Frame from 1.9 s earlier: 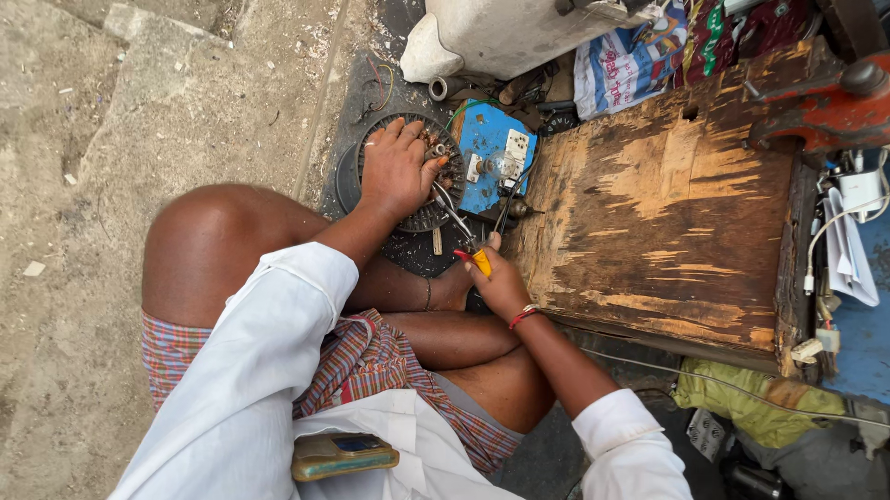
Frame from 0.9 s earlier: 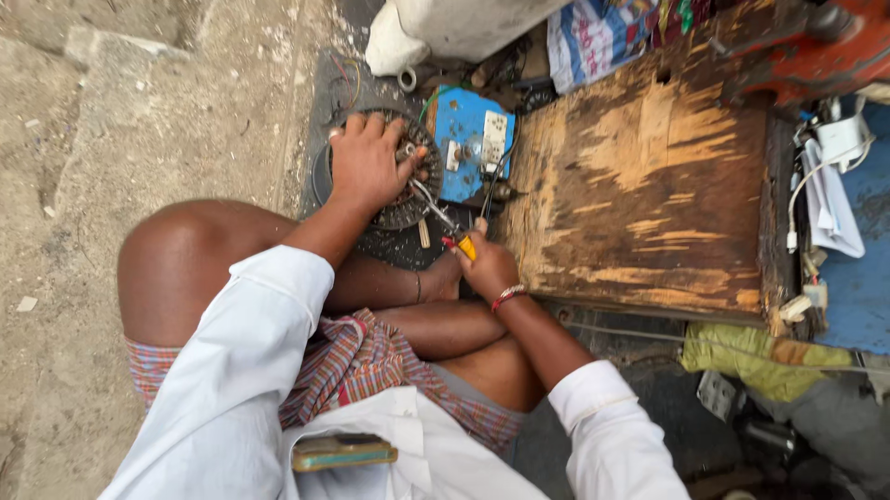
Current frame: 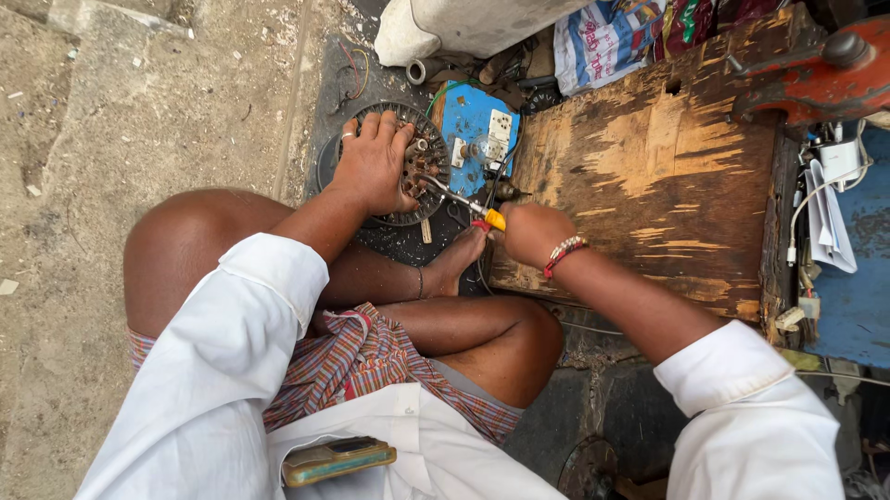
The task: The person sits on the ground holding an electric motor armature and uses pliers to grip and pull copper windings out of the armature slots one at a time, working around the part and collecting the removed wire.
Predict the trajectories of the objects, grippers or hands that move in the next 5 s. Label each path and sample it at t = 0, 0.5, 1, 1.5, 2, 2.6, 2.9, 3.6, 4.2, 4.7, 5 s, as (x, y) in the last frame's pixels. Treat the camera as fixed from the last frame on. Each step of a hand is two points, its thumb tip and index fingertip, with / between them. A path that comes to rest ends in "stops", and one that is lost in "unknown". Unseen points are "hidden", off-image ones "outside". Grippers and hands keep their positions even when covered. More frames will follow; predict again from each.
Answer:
yellow and red handled pliers: (480, 211) (486, 173) (493, 186) (473, 231) (473, 224) (476, 224) (482, 222) (473, 235) (468, 237) (475, 225) (474, 226)
left hand: (413, 210)/(407, 121) (428, 197)/(407, 105) (426, 209)/(424, 123) (415, 212)/(413, 127) (415, 211)/(413, 129) (419, 210)/(417, 126) stops
right hand: (492, 237)/(510, 226) (533, 189)/(538, 183) (522, 196)/(536, 181) (473, 254)/(476, 253) (470, 243)/(475, 236) (470, 241)/(476, 237) (484, 239)/(499, 229) (471, 254)/(481, 234) (468, 258)/(479, 247) (476, 244)/(488, 231) (474, 245)/(481, 225)

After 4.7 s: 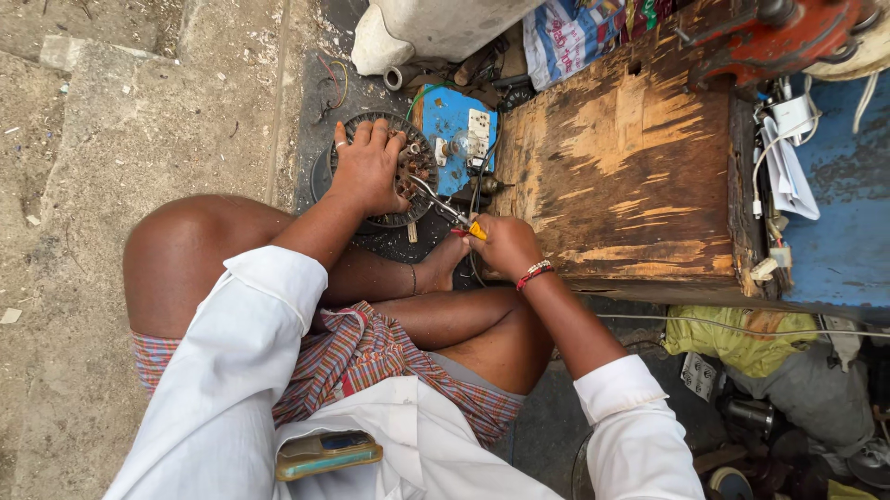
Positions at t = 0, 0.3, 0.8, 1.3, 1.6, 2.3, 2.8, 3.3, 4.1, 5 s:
yellow and red handled pliers: (462, 221) (461, 222) (461, 222) (461, 227) (458, 230) (466, 222) (471, 208) (476, 196) (459, 166) (440, 232)
left hand: (406, 208)/(400, 130) (410, 208)/(402, 127) (410, 207)/(401, 123) (410, 206)/(400, 125) (410, 207)/(399, 124) (410, 206)/(400, 122) (412, 204)/(401, 124) (414, 205)/(402, 123) (415, 206)/(405, 125) (404, 199)/(382, 125)
right hand: (465, 239)/(476, 226) (463, 241)/(468, 220) (459, 244)/(465, 216) (469, 261)/(464, 240) (472, 272)/(464, 261) (488, 252)/(480, 241) (503, 222)/(512, 210) (494, 213)/(513, 194) (481, 176)/(492, 152) (432, 240)/(435, 244)

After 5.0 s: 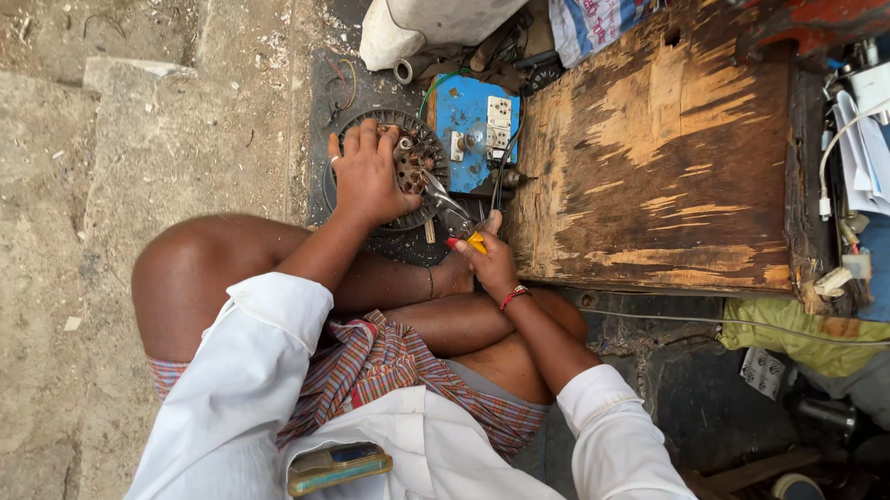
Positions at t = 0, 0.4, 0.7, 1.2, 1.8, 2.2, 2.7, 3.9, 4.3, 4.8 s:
yellow and red handled pliers: (462, 229) (443, 238) (431, 240) (446, 249) (457, 239) (461, 231) (462, 232) (449, 246) (456, 286) (423, 278)
motor armature with copper windings: (399, 160) (394, 160) (392, 158) (396, 166) (397, 168) (401, 162) (397, 163) (395, 173) (381, 221) (355, 213)
left hand: (420, 199)/(393, 122) (425, 195)/(389, 114) (418, 197)/(393, 111) (414, 211)/(399, 121) (414, 213)/(399, 126) (419, 208)/(402, 121) (416, 207)/(399, 122) (426, 144)/(401, 110) (395, 187)/(384, 163) (369, 178)/(353, 157)
right hand: (453, 238)/(458, 242) (444, 239)/(435, 257) (433, 245)/(421, 268) (439, 262)/(448, 266) (467, 258)/(474, 244) (461, 252)/(471, 237) (466, 248)/(472, 240) (439, 259)/(451, 261) (453, 308)/(468, 306) (413, 293)/(425, 290)

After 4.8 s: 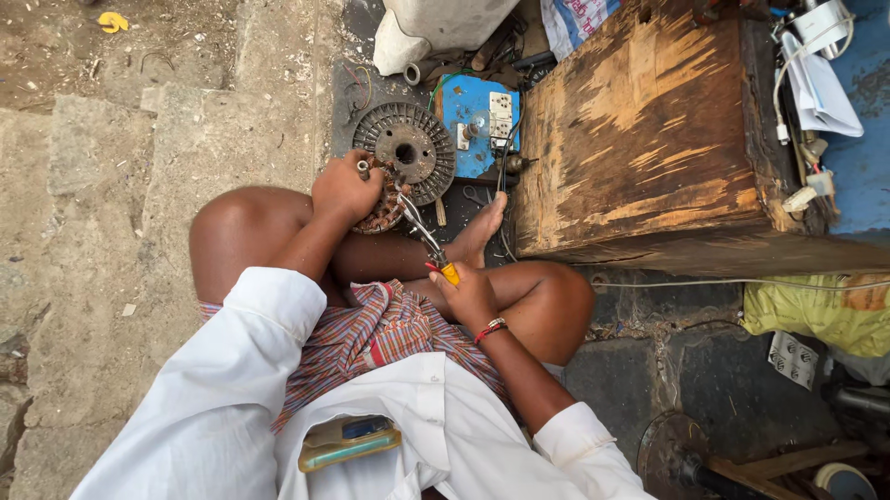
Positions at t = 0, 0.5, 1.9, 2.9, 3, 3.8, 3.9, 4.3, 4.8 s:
yellow and red handled pliers: (438, 258) (429, 250) (464, 245) (458, 251) (457, 253) (460, 251) (463, 248) (472, 238) (475, 230)
motor armature with copper windings: (374, 196) (376, 191) (404, 164) (396, 162) (396, 161) (404, 164) (408, 163) stops
left hand: (385, 163)/(371, 147) (380, 153)/(374, 157) (423, 141)/(418, 114) (422, 188)/(416, 177) (420, 188)/(411, 176) (389, 158)/(385, 129) (389, 157)/(387, 130) (393, 156)/(386, 128) (396, 152)/(388, 122)
right hand: (429, 272)/(441, 271) (404, 240)/(409, 252) (459, 261)/(474, 266) (456, 267)/(467, 267) (455, 270)/(464, 270) (460, 272)/(470, 268) (465, 270)/(474, 268) (475, 261)/(484, 255) (485, 252)/(494, 247)

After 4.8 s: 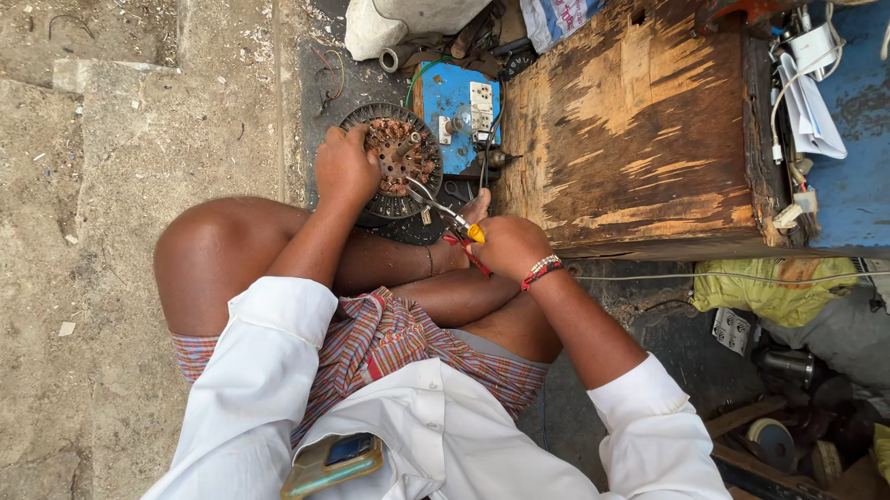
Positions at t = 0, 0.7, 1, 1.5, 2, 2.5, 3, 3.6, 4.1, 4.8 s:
yellow and red handled pliers: (460, 225) (466, 215) (461, 223) (452, 234) (443, 237) (437, 245) (432, 249) (443, 233) (446, 229) (433, 241)
left hand: (378, 144)/(368, 110) (368, 152)/(365, 113) (375, 159)/(367, 118) (409, 152)/(391, 96) (435, 145)/(420, 121) (433, 148)/(415, 128) (432, 148)/(415, 124) (435, 151)/(410, 123) (441, 133)/(412, 103) (436, 142)/(407, 105)
right hand: (472, 249)/(480, 242) (483, 241)/(500, 236) (464, 249)/(482, 245) (457, 258)/(456, 249) (455, 263)/(452, 251) (446, 269)/(443, 257) (437, 274)/(441, 254) (451, 260)/(458, 237) (459, 255)/(455, 237) (441, 267)/(447, 245)

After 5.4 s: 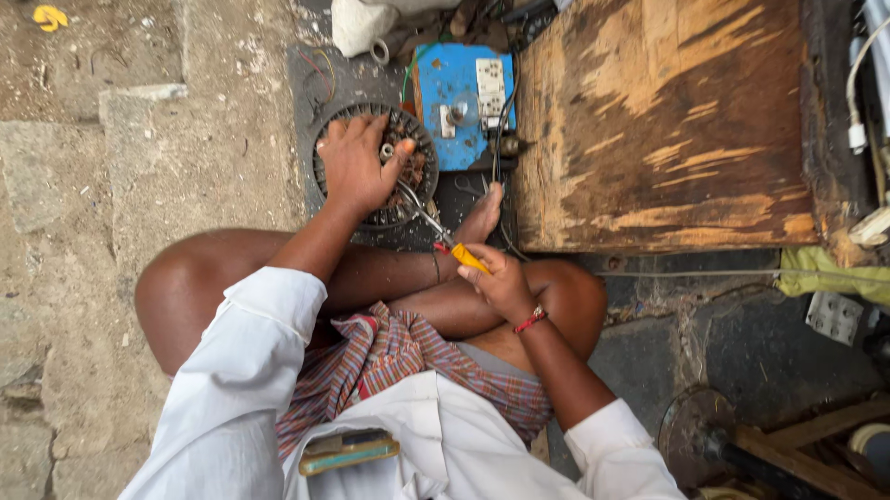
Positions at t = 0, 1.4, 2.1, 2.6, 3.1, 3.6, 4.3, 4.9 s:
yellow and red handled pliers: (448, 242) (452, 235) (464, 220) (466, 205) (455, 217) (445, 229) (444, 240) (452, 237)
left hand: (424, 132)/(390, 101) (423, 129)/(394, 106) (417, 118)/(399, 102) (419, 119)/(397, 107) (413, 127)/(395, 111) (411, 133)/(395, 116) (408, 157)/(402, 117) (424, 146)/(412, 113)
right hand: (460, 269)/(458, 248) (467, 250)/(464, 262) (475, 242)/(498, 234) (476, 228)/(483, 206) (463, 231)/(471, 247) (450, 252)/(458, 247) (460, 253)/(454, 272) (461, 260)/(480, 267)

